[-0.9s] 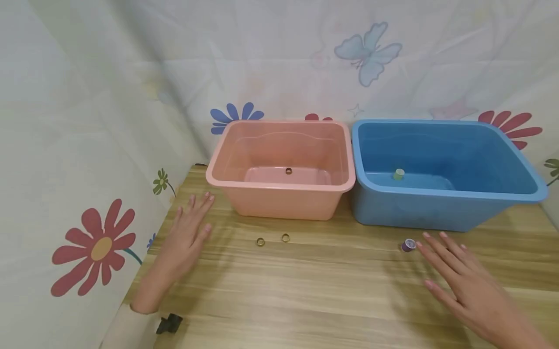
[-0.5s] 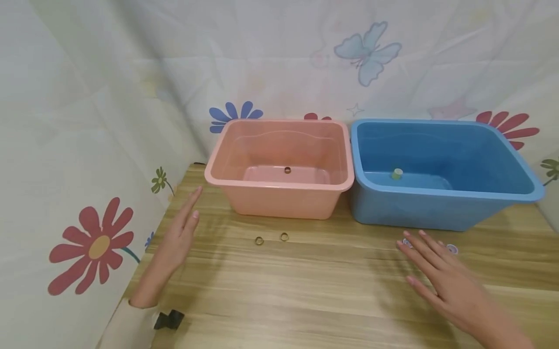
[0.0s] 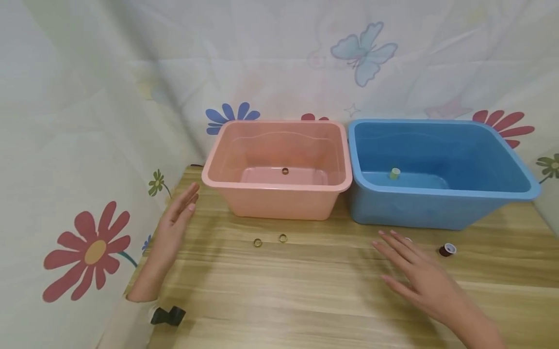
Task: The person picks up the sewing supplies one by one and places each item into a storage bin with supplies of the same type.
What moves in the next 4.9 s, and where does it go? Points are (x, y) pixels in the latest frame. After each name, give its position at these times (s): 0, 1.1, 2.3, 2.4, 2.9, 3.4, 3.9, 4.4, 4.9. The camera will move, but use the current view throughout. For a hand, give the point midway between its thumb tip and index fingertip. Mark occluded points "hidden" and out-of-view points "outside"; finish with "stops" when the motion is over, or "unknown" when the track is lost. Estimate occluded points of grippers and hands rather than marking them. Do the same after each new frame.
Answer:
left hand: (192, 193) (195, 174) (204, 162) stops
right hand: (368, 257) (338, 250) (310, 236) (306, 236) (291, 236) (281, 232) stops

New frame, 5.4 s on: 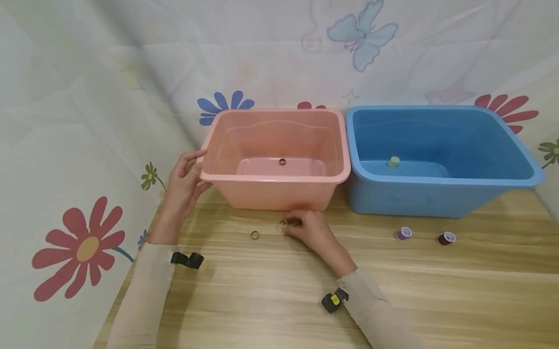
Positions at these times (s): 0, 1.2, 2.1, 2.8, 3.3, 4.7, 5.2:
gold thimble ring: (283, 225) (281, 219) (289, 207) (289, 199) (292, 187) (292, 109) (288, 92)
right hand: (278, 223) (277, 218) (285, 208) (284, 201) (286, 190) (286, 115) (281, 99)

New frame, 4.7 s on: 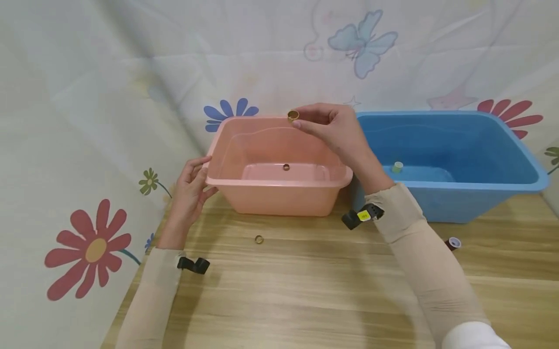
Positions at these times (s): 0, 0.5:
gold thimble ring: (293, 115) (290, 99)
right hand: (289, 121) (284, 105)

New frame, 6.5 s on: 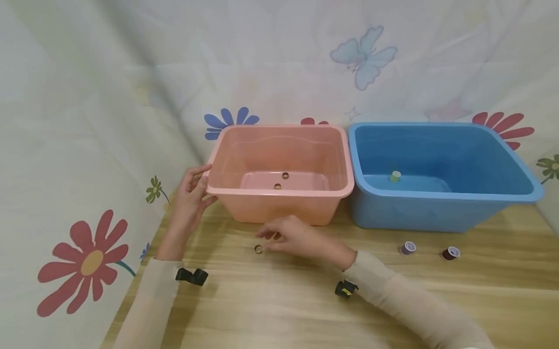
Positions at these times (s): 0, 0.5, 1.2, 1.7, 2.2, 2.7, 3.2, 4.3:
gold thimble ring: (259, 249) (259, 249) (259, 249) (259, 248) (257, 248) (258, 242) (258, 241) (275, 217)
right hand: (254, 240) (254, 243) (252, 249) (253, 248) (252, 246) (252, 241) (251, 241) (269, 220)

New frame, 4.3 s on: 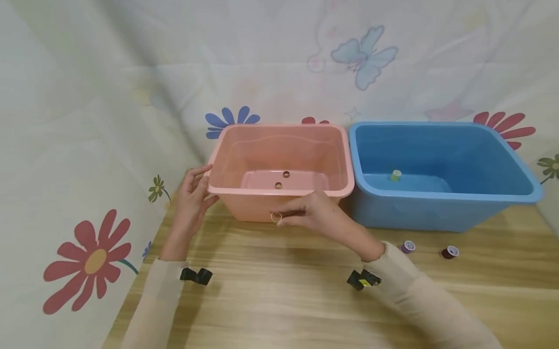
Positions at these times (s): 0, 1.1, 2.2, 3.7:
gold thimble ring: (276, 217) (285, 197) (290, 155) (286, 132)
right hand: (270, 220) (277, 199) (283, 160) (278, 138)

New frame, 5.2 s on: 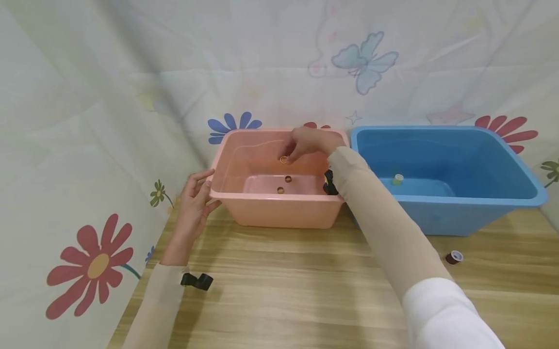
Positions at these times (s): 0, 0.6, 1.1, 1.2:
gold thimble ring: (285, 159) (318, 177) stops
right hand: (278, 161) (280, 165) (269, 155) (268, 152)

